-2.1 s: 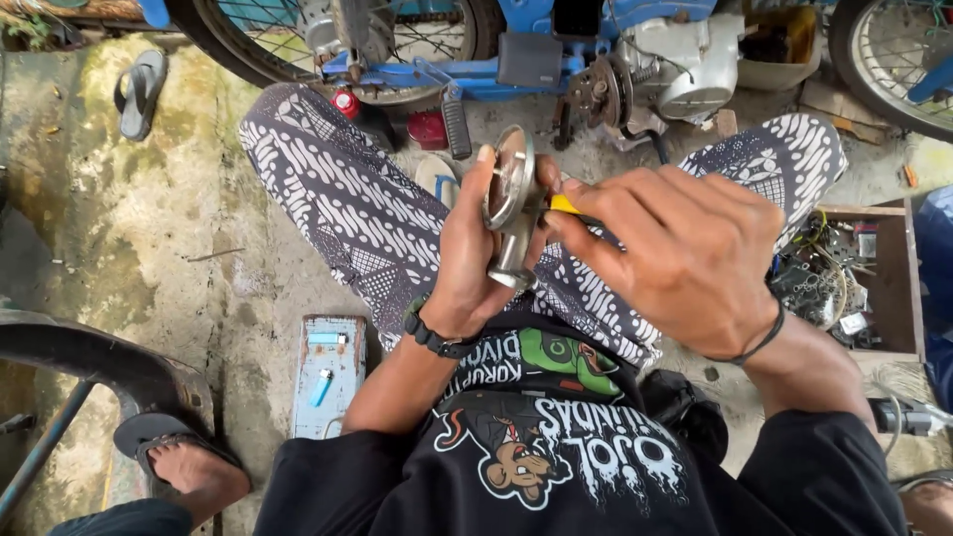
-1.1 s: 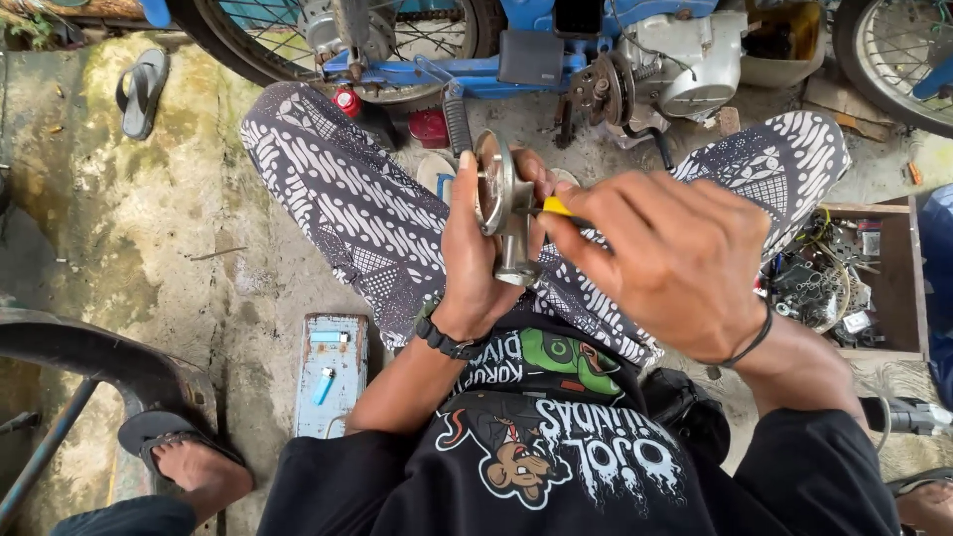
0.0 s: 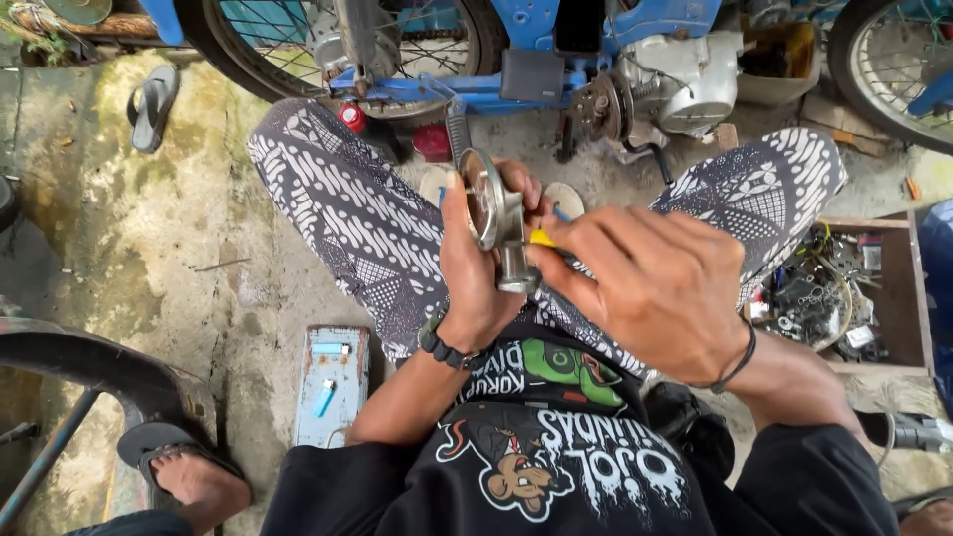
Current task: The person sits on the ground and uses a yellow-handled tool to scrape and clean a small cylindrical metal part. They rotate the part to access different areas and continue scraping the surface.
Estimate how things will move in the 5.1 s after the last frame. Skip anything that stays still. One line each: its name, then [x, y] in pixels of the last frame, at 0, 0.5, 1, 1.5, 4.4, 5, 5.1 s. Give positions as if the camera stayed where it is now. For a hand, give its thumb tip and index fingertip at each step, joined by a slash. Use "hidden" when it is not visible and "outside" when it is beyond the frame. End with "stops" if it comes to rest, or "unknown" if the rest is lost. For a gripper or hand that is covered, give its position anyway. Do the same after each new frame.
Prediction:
silver metal lamp housing with stem: [499, 217] [526, 204] [536, 183] [521, 172] [737, 197] [675, 146] [659, 151]
yellow and gray utility knife: [557, 241] [632, 185] [640, 175] [594, 210] [789, 256] [712, 216] [696, 223]
left hand: [454, 172]/[520, 187] [498, 156]/[554, 161] [465, 157]/[553, 144] [479, 173]/[533, 147] [370, 478]/[367, 470] [406, 258]/[406, 262] [444, 212]/[450, 193]
right hand: [529, 248]/[564, 232] [577, 223]/[594, 159] [581, 184]/[602, 161] [551, 200]/[572, 196] [774, 202]/[793, 204] [695, 167]/[713, 177] [676, 168]/[698, 179]

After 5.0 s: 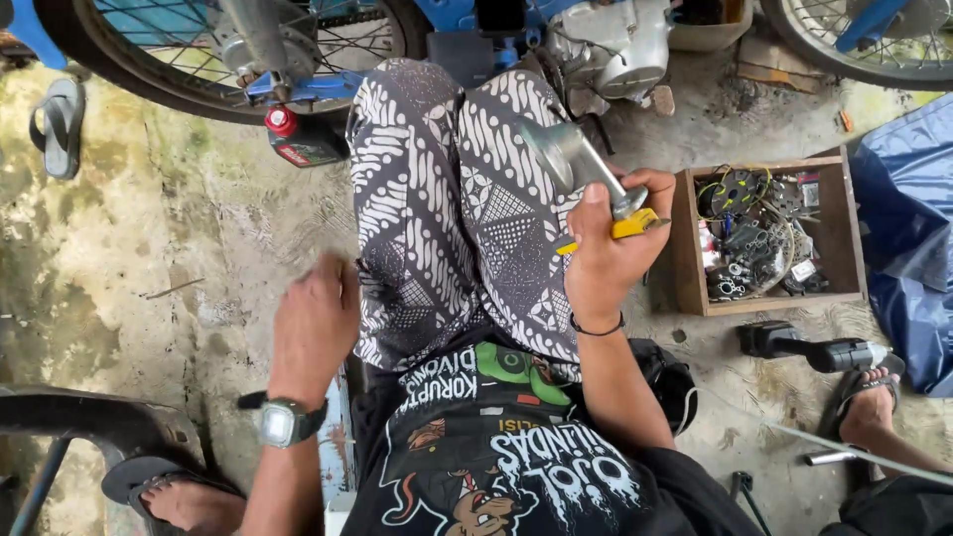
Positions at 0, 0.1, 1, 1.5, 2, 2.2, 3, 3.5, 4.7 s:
silver metal lamp housing with stem: [578, 165] [561, 173] [473, 196] [484, 197] [486, 200] [485, 197] [482, 202] stops
yellow and gray utility knife: [619, 229] [604, 240] [547, 228] [540, 197] [546, 207] [549, 199] [544, 212] stops
left hand: [351, 285]/[352, 288] [372, 246]/[376, 225] [458, 161]/[476, 163] [472, 164]/[489, 172] [473, 162]/[488, 168] [474, 165]/[486, 170] [461, 182]/[475, 164] [462, 183]/[480, 176] [463, 181]/[480, 179]
right hand: [597, 185]/[618, 190] [577, 191]/[603, 195] [529, 224]/[528, 210] [502, 200]/[518, 192] [501, 198]/[517, 198] [501, 192]/[517, 192] [485, 210]/[509, 206] stops

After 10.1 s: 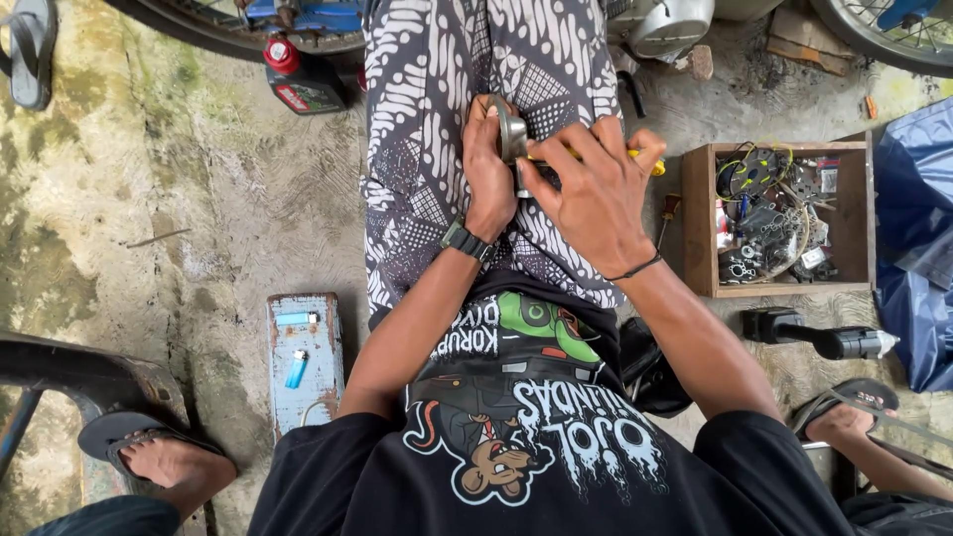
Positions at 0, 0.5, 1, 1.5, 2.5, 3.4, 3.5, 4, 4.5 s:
silver metal lamp housing with stem: [512, 141] [510, 141] [512, 142] [510, 140] [508, 135] [491, 164] [496, 166] [474, 147] [427, 119]
yellow and gray utility knife: [587, 156] [588, 154] [590, 155] [588, 155] [589, 150] [598, 144] [608, 169] [604, 184] [683, 127]
left hand: [490, 116]/[508, 113] [488, 116]/[507, 112] [488, 117]/[506, 107] [484, 117]/[503, 104] [486, 116]/[506, 100] [454, 120]/[486, 107] [453, 120]/[488, 110] [430, 100]/[465, 108] [398, 105]/[396, 70]
right hand: [520, 155]/[539, 152] [516, 157]/[536, 149] [517, 154]/[537, 151] [517, 155]/[537, 150] [519, 156]/[538, 149] [605, 141]/[611, 133] [615, 142]/[627, 131] [630, 134]/[620, 134] [672, 147]/[702, 72]

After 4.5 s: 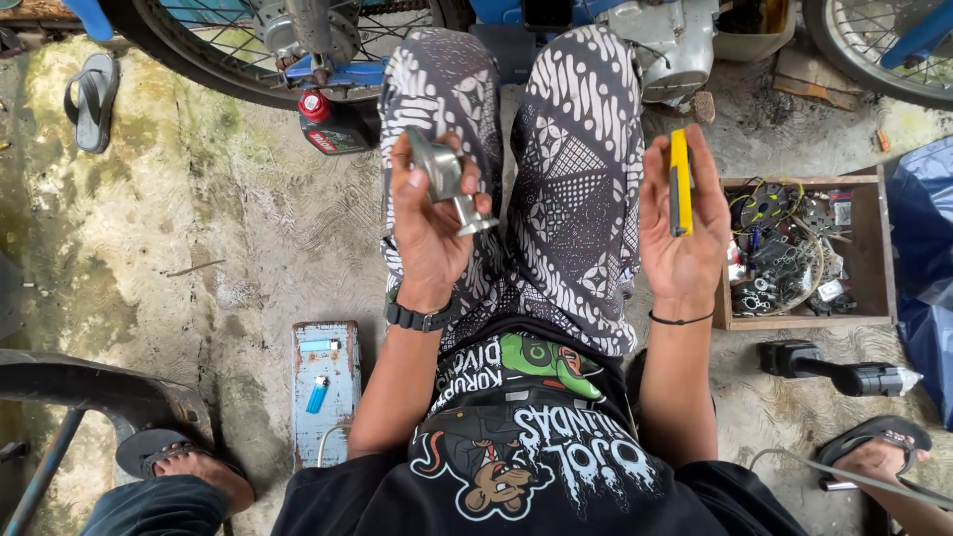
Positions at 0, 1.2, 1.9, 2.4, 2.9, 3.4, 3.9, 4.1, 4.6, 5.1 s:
silver metal lamp housing with stem: [445, 179] [522, 224] [521, 237] [523, 244] [541, 256] [546, 253] [546, 253] [546, 256] [561, 273] [574, 308]
yellow and gray utility knife: [679, 182] [663, 279] [653, 294] [644, 319] [662, 336] [665, 326] [658, 328] [659, 333] [672, 367] [686, 412]
left hand: [420, 170]/[419, 136] [499, 198]/[536, 144] [507, 223]/[544, 162] [511, 229]/[550, 167] [534, 238]/[576, 177] [541, 238]/[578, 178] [537, 240]/[575, 181] [537, 240]/[576, 182] [560, 259]/[602, 194] [582, 305]/[625, 235]
right hand: [669, 200]/[695, 133] [564, 275]/[594, 241] [559, 285]/[586, 257] [548, 302]/[584, 280] [569, 307]/[605, 292] [572, 301]/[606, 288] [575, 316]/[594, 301] [569, 309]/[596, 295] [582, 332]/[612, 321] [599, 366]/[636, 360]

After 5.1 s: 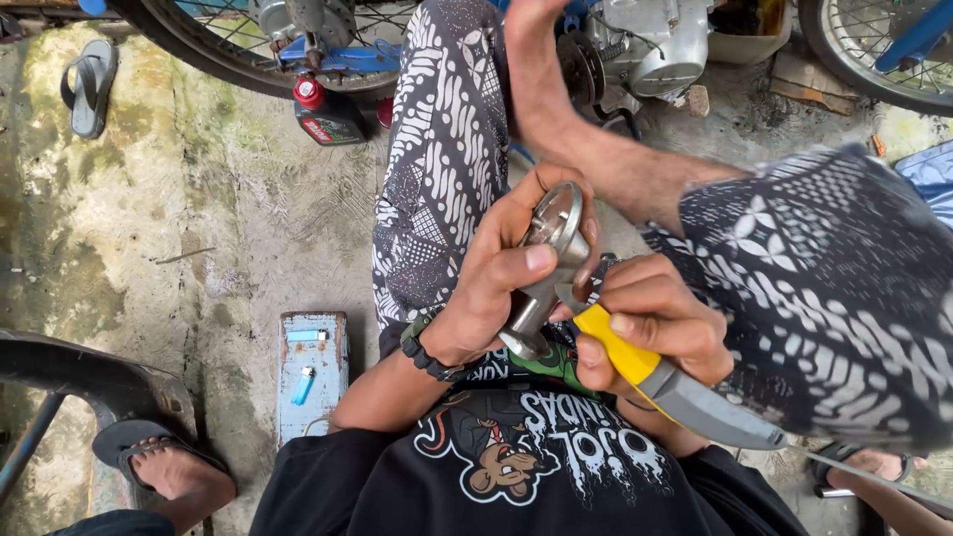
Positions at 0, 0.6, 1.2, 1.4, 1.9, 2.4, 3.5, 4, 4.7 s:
silver metal lamp housing with stem: [548, 268] [539, 309] [478, 253] [472, 189] [518, 96] [511, 173] [510, 179] [507, 194] [510, 185]
yellow and gray utility knife: [663, 380] [647, 431] [671, 349] [651, 292] [628, 203] [628, 165] [628, 249] [608, 271] [599, 270]
left hand: [554, 259]/[603, 197] [530, 306]/[577, 236] [467, 248]/[497, 158] [475, 196]/[487, 107] [508, 101]/[556, 48] [476, 149]/[494, 75] [537, 214]/[500, 177] [532, 220]/[498, 205] [533, 201]/[503, 188]
right hand: [575, 335]/[612, 326] [561, 394]/[601, 376] [597, 333]/[649, 303] [576, 271]/[612, 238] [571, 173]/[592, 151] [554, 121]/[591, 87] [569, 226]/[604, 204] [532, 253]/[565, 234] [543, 247]/[559, 226]

